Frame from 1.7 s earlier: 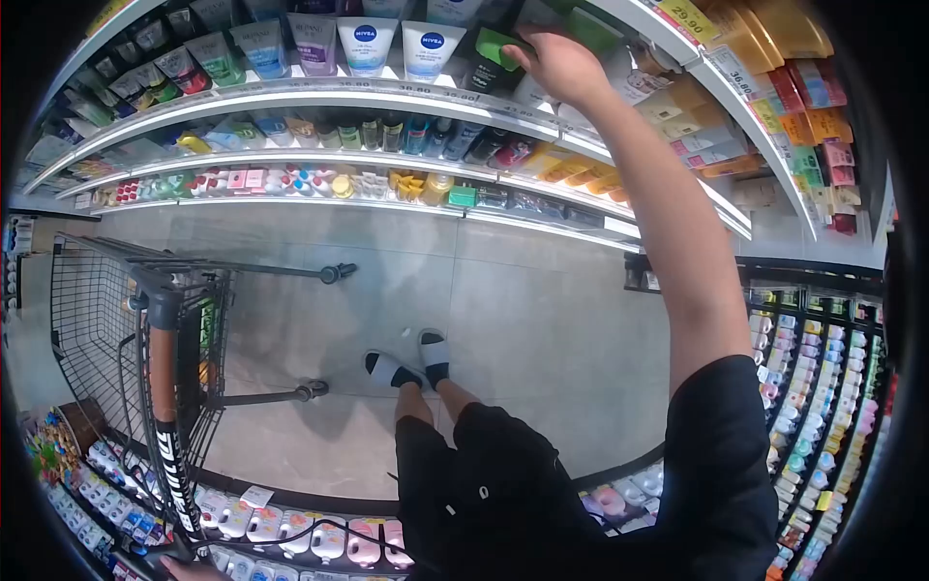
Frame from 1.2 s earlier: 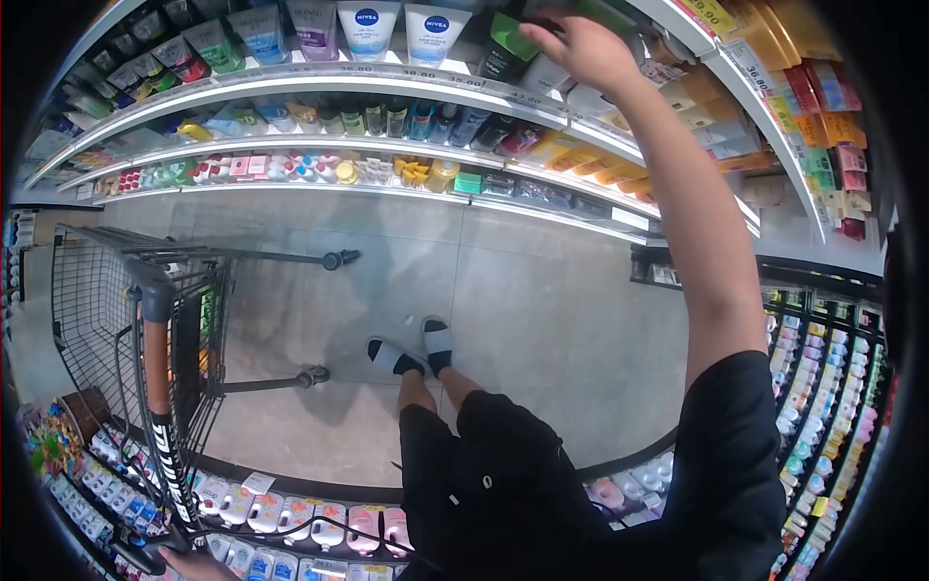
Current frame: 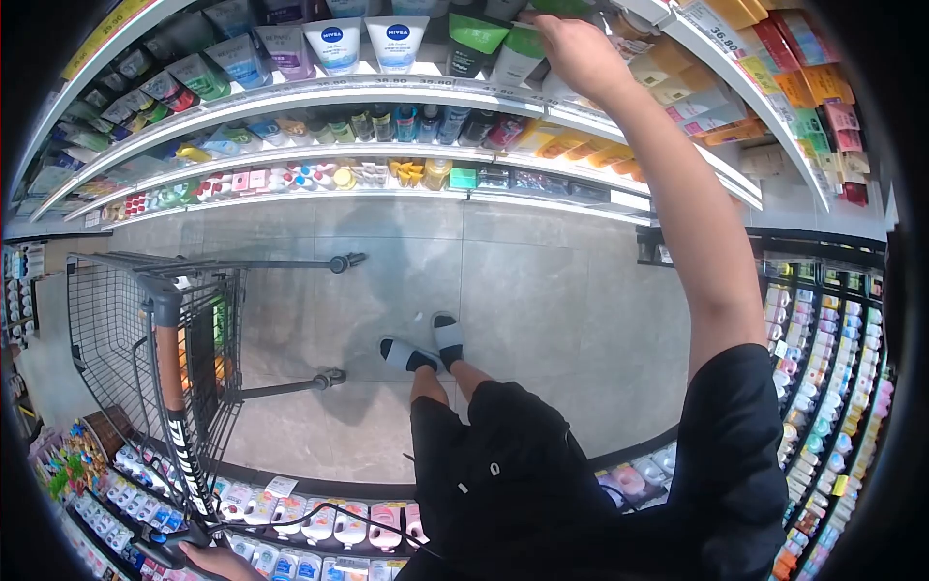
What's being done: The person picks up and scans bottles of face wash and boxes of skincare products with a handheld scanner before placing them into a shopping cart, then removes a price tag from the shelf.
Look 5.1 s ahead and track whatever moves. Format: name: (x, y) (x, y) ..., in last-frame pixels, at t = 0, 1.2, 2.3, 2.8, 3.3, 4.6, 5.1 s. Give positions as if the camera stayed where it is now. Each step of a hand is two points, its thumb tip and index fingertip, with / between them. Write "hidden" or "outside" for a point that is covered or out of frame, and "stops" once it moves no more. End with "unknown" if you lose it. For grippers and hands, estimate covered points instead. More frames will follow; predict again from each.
black handheld scanner: (171, 549) (175, 541) (161, 535) (155, 536) (161, 532) (159, 530) (160, 540)
left hand: (183, 541)/(172, 533) (177, 540)/(171, 532) (185, 539)/(195, 533) (183, 539)/(191, 529) (184, 536)/(197, 532) (185, 536)/(197, 529) (182, 541)/(178, 529)
right hand: (543, 37)/(535, 22) (516, 48)/(513, 16) (491, 29)/(496, 14) (497, 23)/(504, 13) (489, 28)/(510, 8) (488, 22)/(489, 7) (469, 347)/(472, 341)

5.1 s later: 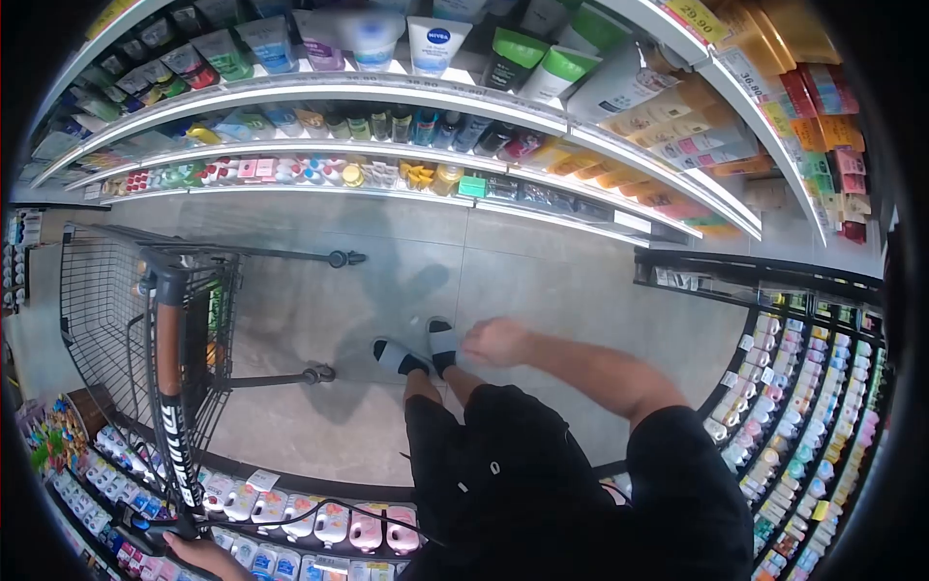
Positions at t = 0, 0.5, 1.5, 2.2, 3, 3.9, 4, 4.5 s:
black handheld scanner: (142, 530) (141, 533) (140, 538) (138, 532) (142, 525) (140, 521) (139, 521) (146, 510)
black and green tube: (511, 60) (511, 60) (511, 60) (511, 60) (511, 60) (507, 64) (504, 63) (450, 218)
white and green tube: (555, 76) (555, 76) (555, 76) (555, 76) (555, 76) (546, 87) (545, 85) (502, 261)
right hand: (471, 356)/(474, 350) (485, 339)/(487, 338) (493, 331)/(496, 329) (559, 83)/(576, 43) (552, 60)/(567, 45) (518, 54)/(547, 49) (516, 53)/(545, 47) (498, 224)/(552, 206)

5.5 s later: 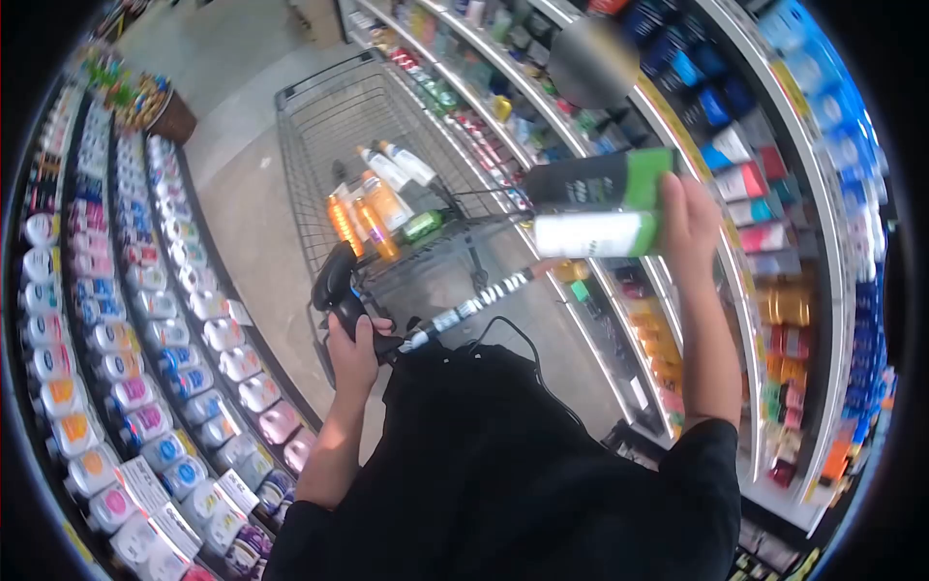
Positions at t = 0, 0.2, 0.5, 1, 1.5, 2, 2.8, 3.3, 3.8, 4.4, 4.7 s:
shopping cart: (385, 196) (378, 200) (372, 205) (380, 201) (404, 186) (405, 179) (407, 184) (398, 189) (398, 186) (375, 192) (371, 188)
black handheld scanner: (340, 285) (302, 329) (322, 352) (312, 337) (305, 310) (315, 289) (326, 284) (324, 282) (326, 294) (340, 299) (346, 324)
black and green tube: (595, 183) (424, 159) (387, 227) (383, 228) stops
white and green tube: (595, 234) (432, 196) (399, 240) hidden hidden hidden hidden hidden hidden hidden hidden
white and blue Nivea tube: (644, 190) (644, 190) (644, 190) (644, 190) (644, 190) (644, 190) (644, 219) (643, 245) (600, 227) (391, 161) (385, 197)
white Nivea tube: (656, 216) (656, 216) (656, 216) (656, 216) (656, 216) (652, 228) (643, 250) (647, 294) (618, 290) (415, 194) (404, 217)
left hand: (364, 318)/(357, 311) (346, 347)/(334, 339) (367, 371)/(349, 363) (358, 351)/(337, 346) (354, 323)/(327, 313) (351, 312)/(332, 301) (354, 309)/(347, 301) (357, 309)/(345, 300) (365, 324)/(337, 313) (375, 327)/(363, 317) (378, 341)/(373, 330)
right hand: (653, 176)/(656, 196) (446, 130)/(462, 143) (380, 208)/(395, 210) (386, 198)/(384, 195) (638, 212)/(639, 214) (654, 191)/(656, 198) (668, 227)/(675, 233) (686, 244)/(675, 254) (659, 217)/(643, 221) (392, 143)/(403, 150) (381, 182)/(392, 185)

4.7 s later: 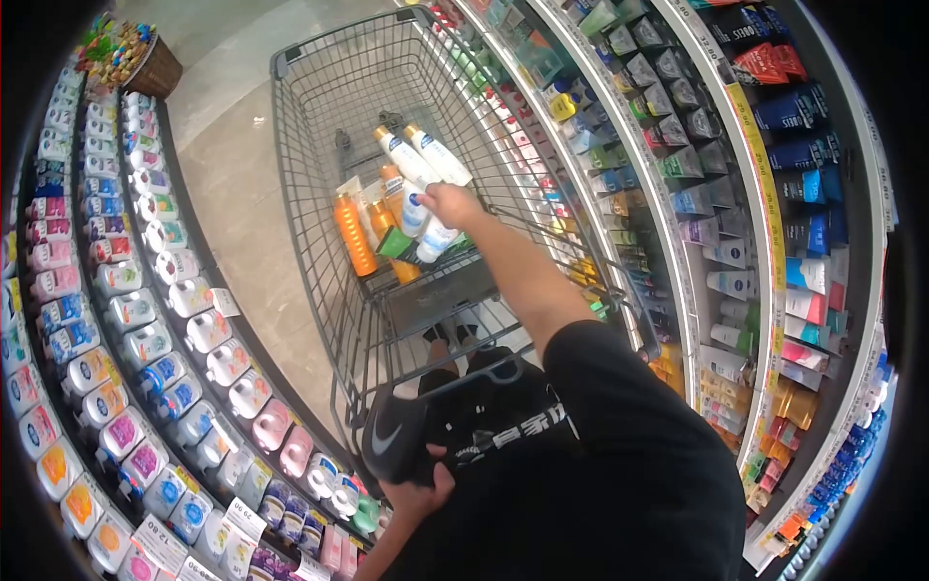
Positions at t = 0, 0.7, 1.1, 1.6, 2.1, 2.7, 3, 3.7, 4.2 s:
shopping cart: (406, 211) (442, 160) (454, 155) (464, 125) (474, 127) (477, 127) (473, 134) (442, 109) (382, 82)
black handheld scanner: (396, 440) (347, 373) (319, 308) (313, 254) (321, 252) (323, 253) (320, 252) (315, 251) (292, 268)
white and blue Nivea tube: (414, 209) (423, 168) (427, 148) (427, 148) (427, 148) (427, 148) (427, 148) (427, 148) hidden
white Nivea tube: (437, 238) (451, 181) (459, 153) (459, 153) (459, 153) (459, 153) (459, 153) (459, 153) hidden
blue and gray tube: (692, 203) (692, 203) (692, 203) (692, 203) (692, 203) (694, 207) (701, 218) (639, 120) hidden
purple and gray tube: (701, 233) (701, 233) (701, 233) hidden hidden (696, 234) (700, 241) (640, 164) hidden
left hand: (439, 465)/(432, 450) (401, 408)/(348, 386) (375, 352)/(335, 337) (349, 301)/(323, 284) (353, 300)/(331, 287) (358, 300)/(329, 282) (353, 301)/(338, 290) (363, 305)/(319, 290) (326, 320)/(285, 304)
right hand: (419, 202)/(431, 204) (505, 215)/(501, 203) (698, 270)/(689, 286) (710, 220)/(720, 219) (704, 227)/(713, 229) (713, 215)/(712, 222) (713, 234)/(717, 235) (696, 137)/(703, 132) (404, 119)/(410, 120)

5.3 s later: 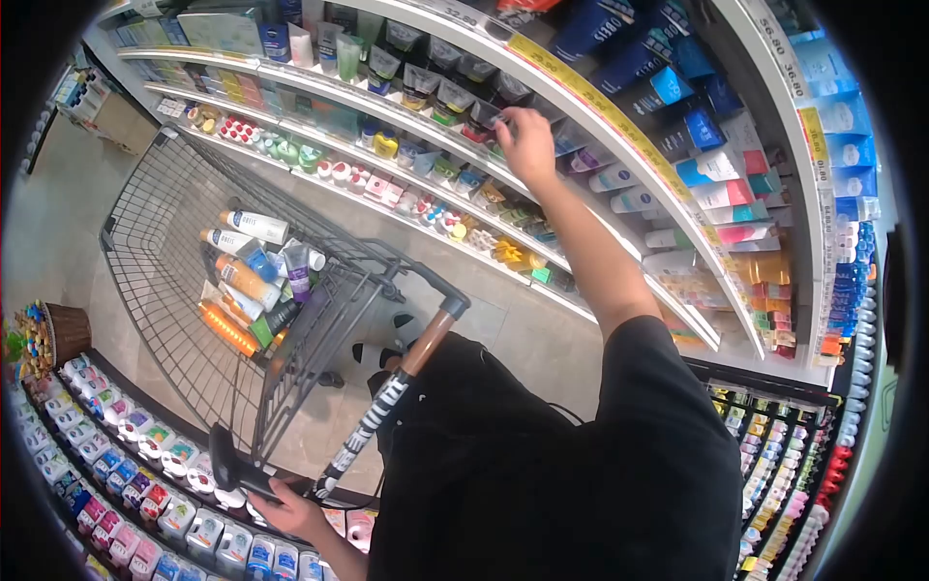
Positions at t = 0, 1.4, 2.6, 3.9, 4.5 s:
shopping cart: (247, 283) (258, 293) (207, 306) (152, 304) (149, 302)
black handheld scanner: (232, 465) (246, 471) (242, 478) (158, 446) (153, 446)
green and gray tube: hidden (514, 144) (266, 304) hidden hidden
left hand: (270, 480)/(248, 481) (275, 486)/(270, 485) (276, 496)/(258, 498) (182, 457)/(176, 462) (176, 461)/(175, 460)
right hand: (496, 126)/(504, 115) (509, 121)/(515, 126) (231, 304)/(237, 296) (440, 85)/(455, 74) (444, 83)/(453, 85)

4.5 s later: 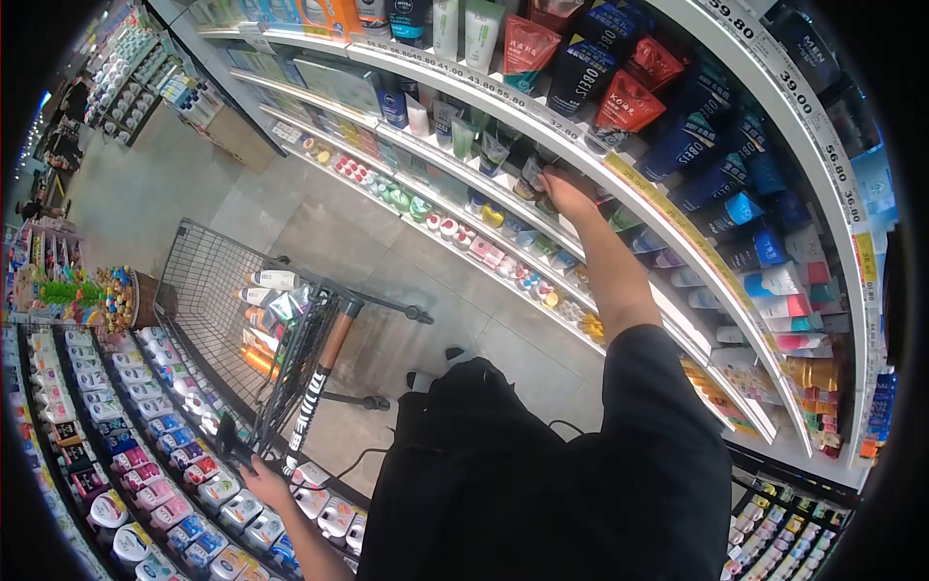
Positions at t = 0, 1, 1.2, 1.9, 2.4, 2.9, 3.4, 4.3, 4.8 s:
shopping cart: (254, 327) (225, 355) (209, 362) (220, 341) (211, 324) (212, 333) (226, 339) (195, 301) (204, 281)
black handheld scanner: (232, 440) (232, 449) (236, 450) (247, 467) (202, 447) (196, 444) (204, 442) (179, 391) (183, 369)
gray tube with yellow band: (531, 179) (290, 203) (197, 299) hidden hidden hidden hidden hidden hidden
gray tube with green band: hidden (318, 260) (215, 323) hidden hidden hidden hidden hidden hidden
left hand: (251, 457)/(249, 455) (258, 462)/(248, 462) (260, 464)/(244, 465) (265, 483)/(251, 488) (222, 461)/(214, 461) (217, 458)/(205, 461) (225, 459)/(212, 459) (197, 409)/(193, 402) (195, 390)/(190, 389)
right hand: (540, 179)/(549, 179) (312, 193)/(322, 203) (193, 283)/(201, 278) (260, 341)/(257, 333) (217, 377)/(229, 365) (255, 406)/(284, 385) (280, 396)/(298, 383) (248, 349)/(263, 342) (386, 219)/(387, 211)

